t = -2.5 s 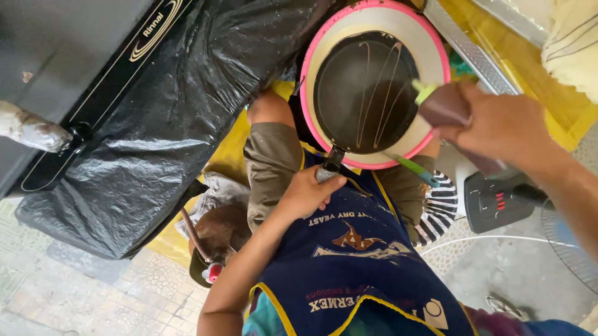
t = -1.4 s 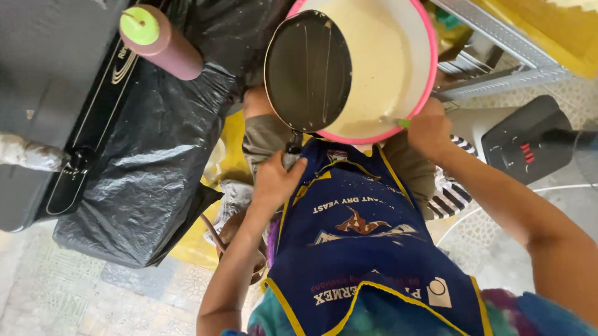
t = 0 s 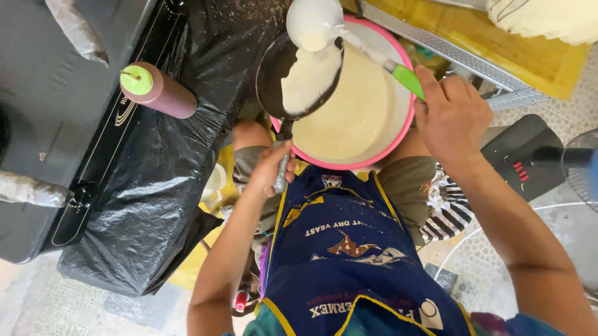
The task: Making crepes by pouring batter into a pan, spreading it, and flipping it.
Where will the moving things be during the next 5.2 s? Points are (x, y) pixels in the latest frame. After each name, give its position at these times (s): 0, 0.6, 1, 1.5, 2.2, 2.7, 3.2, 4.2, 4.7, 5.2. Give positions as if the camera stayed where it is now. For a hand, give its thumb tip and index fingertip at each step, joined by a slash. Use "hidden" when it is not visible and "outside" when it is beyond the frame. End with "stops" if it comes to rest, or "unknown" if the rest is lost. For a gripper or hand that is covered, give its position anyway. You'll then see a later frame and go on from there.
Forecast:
black crepe pan with wrapped handle: (299, 75) (333, 64) (357, 89) (321, 75) (333, 87) (310, 77) outside hidden hidden hidden
black crepe pan with wrapped handle: (78, 30) (78, 30) (78, 30) (78, 30) (78, 30) (78, 30) outside (277, 9) (338, 77) (397, 143)
metal ladle with green handle: (360, 47) (357, 90) (378, 79) (412, 96) (380, 147) (392, 155) stops
left hand: (292, 144)/(292, 155) (325, 135)/(320, 149) (332, 159)/(322, 168) (295, 144)/(275, 152) (275, 141)/(275, 146) (312, 144)/(310, 157) (216, 25)/(226, 36) (235, 228)/(241, 237) (241, 291)/(241, 295) (240, 292)/(242, 296)
right hand: (423, 97)/(420, 70) (421, 133)/(414, 109) (422, 127)/(427, 103) (451, 135)/(455, 119) (397, 157)/(393, 151) (220, 46)/(227, 64) outside (376, 78)/(359, 102) (411, 124)/(431, 134) (400, 134)/(380, 132)

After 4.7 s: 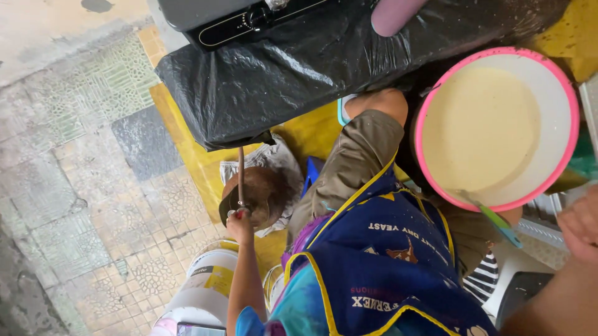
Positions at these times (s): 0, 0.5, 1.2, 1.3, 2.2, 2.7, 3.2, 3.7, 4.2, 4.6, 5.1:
black crepe pan with wrapped handle: outside outside (234, 20) (189, 39) (469, 84) (513, 103) (529, 96) (520, 82) (551, 115) (543, 138) (547, 137)
metal ladle with green handle: (488, 215) (488, 215) (488, 215) (488, 215) (481, 197) (565, 201) (586, 148) outside (577, 151) (585, 152) outside
left hand: (245, 208)/(241, 211) (244, 208)/(241, 213) (357, 158)/(347, 141) (324, 158)/(318, 148) (399, 161)/(381, 169) (424, 129)/(404, 119) (458, 127)/(436, 132) (448, 142)/(437, 155) (487, 145)/(465, 159) (468, 166)/(445, 169) (463, 171)/(445, 175)
right hand: outside outside/(587, 189) (395, 98)/(372, 111) (396, 49)/(436, 33) (489, 215)/(497, 217) (595, 250)/outside (593, 224)/outside outside (573, 217)/outside (566, 217)/(589, 205) (585, 226)/outside

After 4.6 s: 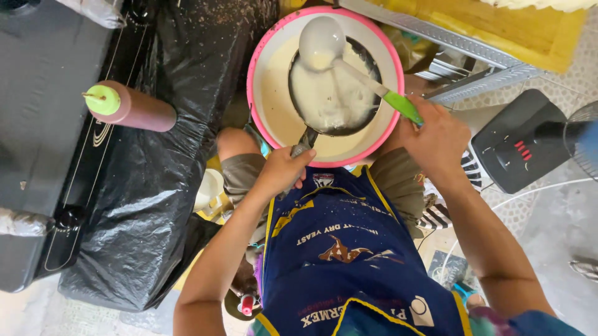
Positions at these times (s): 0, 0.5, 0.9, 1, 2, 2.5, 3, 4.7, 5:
black crepe pan with wrapped handle: (335, 87) (335, 84) (294, 79) (299, 79) (293, 86) (118, 80) (33, 102) (20, 84) (20, 84)
metal ladle with green handle: (360, 77) (378, 68) (390, 95) (390, 100) (374, 117) (366, 119) (346, 113) (292, 113) (292, 123)
left hand: (313, 152)/(306, 165) (314, 158)/(309, 171) (276, 159)/(257, 165) (270, 157)/(251, 163) (285, 156)/(277, 169) (140, 171)/(166, 179) (80, 140)/(110, 148) (297, 162)/(295, 173) (294, 171)/(291, 181)
right hand: (408, 120)/(412, 97) (424, 115)/(428, 92) (428, 129)/(432, 118) (426, 130)/(430, 117) (418, 141)/(420, 125) (406, 138)/(410, 123) (393, 139)/(392, 144) outside unknown

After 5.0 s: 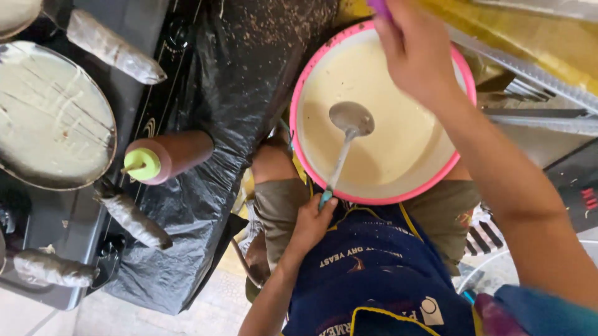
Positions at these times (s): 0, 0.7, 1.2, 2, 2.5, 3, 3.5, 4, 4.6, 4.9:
metal ladle with green handle: (341, 157) (341, 162) (336, 161) (344, 168) (330, 157) (354, 174) (347, 173) (348, 164) stops
purple plastic spatula: hidden (404, 157) (412, 136) (476, 139) (406, 156) (445, 136) (496, 125) (468, 138) (433, 141) (425, 154)
left hand: (334, 200)/(329, 208) (336, 204)/(336, 217) (329, 204)/(332, 217) (321, 201)/(303, 198) (321, 201)/(321, 209) (332, 207)/(317, 206) (324, 203)/(305, 203) (313, 189)/(303, 188) (306, 183)/(310, 178) (302, 181)/(308, 172)

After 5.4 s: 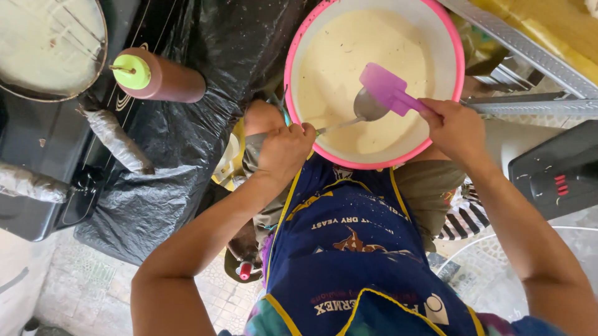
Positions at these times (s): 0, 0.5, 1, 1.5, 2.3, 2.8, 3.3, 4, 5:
black crepe pan with wrapped handle: (47, 39) (47, 39) (47, 39) (47, 39) (47, 39) (47, 39) (47, 39) (67, 54) outside
black crepe pan with wrapped handle: (32, 184) (32, 184) (32, 184) (32, 184) (32, 184) (32, 184) (32, 184) outside outside
metal ladle with green handle: (343, 124) (348, 128) (336, 122) (340, 131) (341, 143) (346, 146) (348, 158) (353, 179) (353, 179)
purple plastic spatula: (396, 95) (398, 97) (408, 103) outside outside outside outside outside hidden
left hand: (303, 133)/(302, 127) (299, 137)/(307, 131) (290, 136)/(296, 126) (320, 153)/(321, 145) (358, 168)/(354, 159) (369, 167)/(361, 152) (372, 179)/(365, 173) (57, 199)/(81, 207) outside/(24, 333)
right hand: (425, 111)/(420, 99) (427, 115)/(425, 104) (452, 115)/(428, 106) outside (336, 46)/(312, 28) (281, 125)/(264, 120) (269, 140)/(254, 136) (145, 138)/(160, 125) (21, 194)/(47, 188)

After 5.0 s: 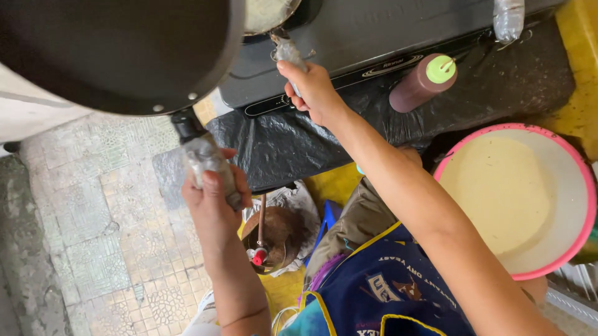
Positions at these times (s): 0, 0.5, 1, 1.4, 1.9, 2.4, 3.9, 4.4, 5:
black crepe pan with wrapped handle: (269, 13) (290, 43) (310, 72) stops
black crepe pan with wrapped handle: (117, 45) (339, 46) (527, 80) (592, 103) (588, 110) (588, 107) hidden hidden (532, 186)
left hand: (210, 173)/(232, 156) (329, 168)/(337, 165) (272, 243)/(253, 241) (265, 251)/(263, 256) (263, 248)/(260, 253) (271, 121)/(259, 114) (351, 136)/(356, 131) unknown
right hand: (280, 64)/(287, 74) (323, 161)/(309, 152) (497, 200)/(480, 179) (572, 223)/(549, 195) (572, 226)/(549, 199) (581, 230)/(558, 201) outside/(574, 334) unknown

